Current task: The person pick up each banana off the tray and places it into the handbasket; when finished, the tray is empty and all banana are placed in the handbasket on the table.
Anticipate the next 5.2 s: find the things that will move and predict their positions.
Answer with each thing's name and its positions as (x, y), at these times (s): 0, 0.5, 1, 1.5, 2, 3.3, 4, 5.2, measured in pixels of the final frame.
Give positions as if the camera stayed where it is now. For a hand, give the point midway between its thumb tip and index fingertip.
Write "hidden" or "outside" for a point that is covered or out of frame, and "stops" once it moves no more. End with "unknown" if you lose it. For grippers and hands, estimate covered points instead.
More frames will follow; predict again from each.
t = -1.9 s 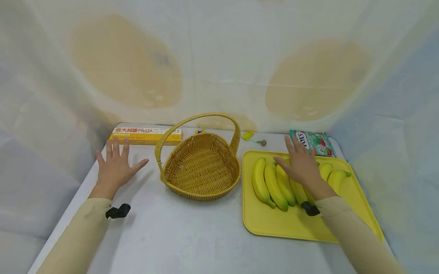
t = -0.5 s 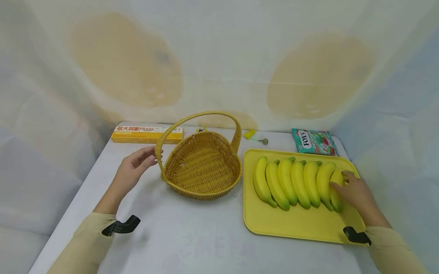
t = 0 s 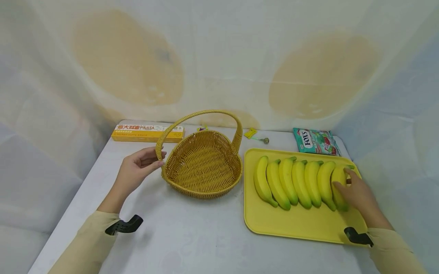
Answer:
yellow banana: (338, 186) (328, 175) (293, 167) (257, 168) (217, 162) (186, 175) stops
right hand: (341, 174) (328, 166) (292, 161) (256, 162) (214, 154) (184, 167) (205, 161) (320, 170)

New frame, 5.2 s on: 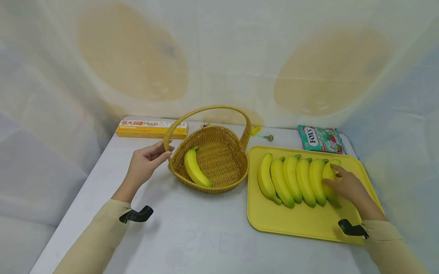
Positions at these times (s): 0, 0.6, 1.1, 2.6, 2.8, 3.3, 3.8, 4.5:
yellow banana: (329, 181) (321, 173) (282, 171) (208, 163) stops
right hand: (328, 170) (320, 166) (283, 167) (203, 157) (203, 160) (208, 157) (233, 155) (304, 162)

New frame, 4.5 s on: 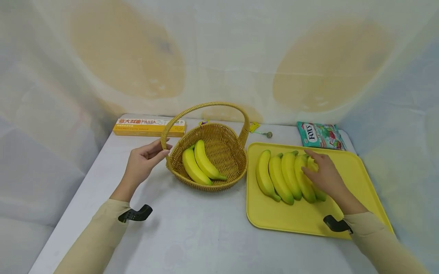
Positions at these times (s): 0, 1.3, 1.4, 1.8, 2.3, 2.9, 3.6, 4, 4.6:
yellow banana: (313, 177) (289, 170) (283, 169) (257, 169) (233, 158) (219, 151) (213, 159) (213, 158) (218, 161)
right hand: (304, 159) (288, 163) (283, 164) (261, 164) (231, 150) (214, 143) (212, 152) (216, 150) (251, 154)

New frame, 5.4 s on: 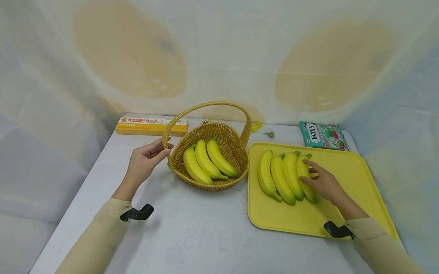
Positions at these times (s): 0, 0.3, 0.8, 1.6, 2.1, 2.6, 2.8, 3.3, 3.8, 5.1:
yellow banana: (304, 177) (303, 174) (276, 173) (211, 162) (194, 165) (189, 165) stops
yellow banana: (291, 176) (291, 176) (291, 176) (291, 176) (291, 176) (291, 176) (291, 176) (291, 176) (290, 176) (263, 167)
right hand: (302, 168) (301, 164) (274, 165) (207, 153) (190, 157) (188, 159) (193, 159) (228, 159) (281, 159) (263, 163)

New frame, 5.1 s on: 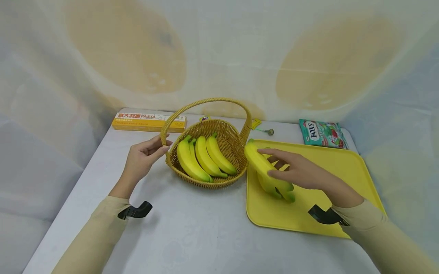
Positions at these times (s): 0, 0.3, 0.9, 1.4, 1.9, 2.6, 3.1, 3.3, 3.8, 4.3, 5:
yellow banana: (265, 167) (241, 160) (213, 154) (201, 156) stops
yellow banana: (285, 193) (285, 193) (285, 193) (285, 193) (285, 193) (285, 193) (280, 177) (281, 172) (258, 166) (220, 153) (212, 152)
right hand: (263, 162) (239, 155) (207, 147) (198, 150) (210, 149) (270, 159) (278, 168) (280, 165) (255, 157) (217, 141) (208, 144)

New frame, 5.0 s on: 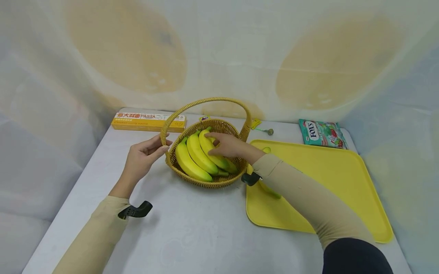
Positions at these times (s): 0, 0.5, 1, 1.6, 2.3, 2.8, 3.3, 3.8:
yellow banana: (270, 190) (270, 190) (270, 190) (271, 165) (250, 155) (228, 146) (222, 146) (222, 146)
right hand: (207, 144) (225, 147) (258, 162) (271, 165) (247, 148) (225, 136) (221, 140) (222, 141)

